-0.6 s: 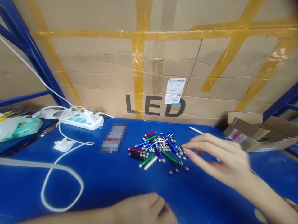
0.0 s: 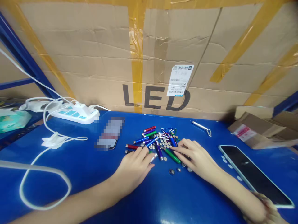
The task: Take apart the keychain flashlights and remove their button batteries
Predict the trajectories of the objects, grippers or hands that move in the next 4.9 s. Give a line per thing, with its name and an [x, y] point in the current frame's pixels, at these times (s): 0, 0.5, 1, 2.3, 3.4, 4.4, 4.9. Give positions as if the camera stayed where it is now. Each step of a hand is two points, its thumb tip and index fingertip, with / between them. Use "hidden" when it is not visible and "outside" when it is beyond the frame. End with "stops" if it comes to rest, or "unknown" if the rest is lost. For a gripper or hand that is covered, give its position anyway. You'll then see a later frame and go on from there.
silver flashlight body: [152, 158] [156, 165] [154, 176] [161, 182] [160, 181] [156, 177] [156, 177]
left hand: [152, 161]/[154, 155] [154, 165]/[158, 166] [155, 179]/[159, 176] [166, 183]/[172, 181] [160, 183]/[167, 183] [158, 178]/[163, 179] [158, 180]/[163, 179]
right hand: [176, 152]/[169, 148] [177, 153]/[171, 149] [179, 153]/[173, 152] [176, 181]/[170, 181] [175, 175]/[169, 170] [174, 169]/[167, 163] [176, 166]/[172, 160]

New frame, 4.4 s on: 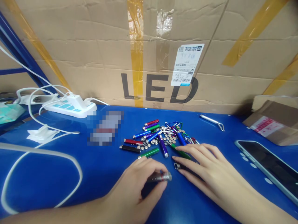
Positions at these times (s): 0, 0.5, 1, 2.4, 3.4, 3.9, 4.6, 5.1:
silver flashlight body: [160, 177] [160, 177] [160, 177] [166, 183] [160, 174] stops
metal flashlight end cap: [188, 169] [188, 169] [188, 169] [188, 169] [188, 169] [193, 164] [190, 163] [190, 163]
left hand: [162, 178]/[169, 179] [162, 180]/[169, 180] [163, 178]/[170, 179] [166, 185]/[175, 187] [164, 176]/[170, 175] [163, 176]/[170, 177] stops
right hand: [183, 166]/[173, 160] [185, 163]/[179, 157] [186, 159]/[184, 158] [176, 181]/[176, 182] [191, 166]/[187, 153] [197, 167]/[192, 163] [206, 160]/[196, 152] [201, 159]/[198, 160]

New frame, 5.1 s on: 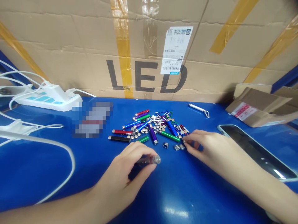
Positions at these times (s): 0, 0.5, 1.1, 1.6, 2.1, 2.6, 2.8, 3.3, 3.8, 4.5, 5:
silver flashlight body: [149, 160] [151, 169] [149, 158] [151, 161] [150, 162] [151, 162] [150, 162] [150, 162] [153, 165] [156, 173] [152, 182]
metal flashlight end cap: [166, 145] [166, 145] hidden hidden hidden [172, 147] [174, 147] [178, 139] hidden hidden [170, 152]
silver button battery: [184, 141] [164, 164] hidden hidden hidden hidden hidden hidden hidden hidden hidden
left hand: [152, 161]/[158, 162] [156, 170]/[162, 169] [151, 161]/[157, 159] [154, 163]/[160, 164] [154, 163]/[160, 163] [153, 163]/[159, 164] [154, 163]/[160, 163] [155, 164]/[160, 163] [161, 167]/[162, 163] [165, 171]/[168, 175] [166, 181]/[166, 184]
right hand: [188, 143]/[184, 145] [176, 166]/[166, 167] [169, 162]/[163, 149] [168, 165]/[161, 155] [170, 154]/[160, 149] [173, 150]/[165, 146] [173, 149]/[165, 146] [177, 140]/[170, 137] [176, 137]/[174, 135] [170, 151]/[169, 150] [170, 152]/[159, 148]

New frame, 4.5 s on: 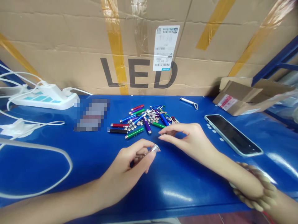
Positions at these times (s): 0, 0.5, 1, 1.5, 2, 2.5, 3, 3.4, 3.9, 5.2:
silver flashlight body: [149, 153] [146, 159] [144, 157] [144, 159] [139, 153] [137, 149] [143, 154] [145, 157] stops
metal flashlight end cap: hidden [160, 136] [158, 142] [156, 148] [162, 138] [166, 131] [162, 137] [156, 146] [154, 150] [157, 153]
left hand: [155, 150]/[159, 154] [156, 157]/[156, 160] [155, 154]/[155, 157] [153, 156]/[157, 163] [150, 148]/[149, 156] [145, 147]/[146, 149] [146, 152]/[149, 154] [150, 157]/[154, 156] [149, 157]/[154, 158] [151, 160]/[156, 157]
right hand: [161, 136]/[160, 136] [161, 138]/[152, 135] [152, 147]/[152, 152] [153, 153]/[154, 151] [159, 143]/[157, 140] [167, 132]/[165, 132] [162, 131]/[158, 130] [155, 149]/[155, 153] [156, 150]/[154, 153] [154, 155]/[159, 164]

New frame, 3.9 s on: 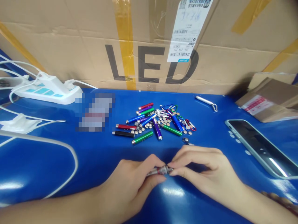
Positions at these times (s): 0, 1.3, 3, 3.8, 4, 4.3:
silver flashlight body: [157, 171] [159, 173] [156, 173] [159, 176] [161, 177] [167, 184]
metal flashlight end cap: [169, 169] [171, 171] [192, 142] [176, 165] [172, 175] [175, 184]
left hand: [161, 174]/[166, 174] [163, 178]/[170, 175] [164, 170]/[164, 168] [168, 180]/[168, 172] [170, 178]/[168, 180] [172, 187]/[165, 192]
right hand: [170, 168]/[169, 173] [169, 174]/[173, 183] [185, 146]/[185, 137] [172, 168]/[176, 168] [171, 173]/[172, 175] [171, 183]/[177, 188]

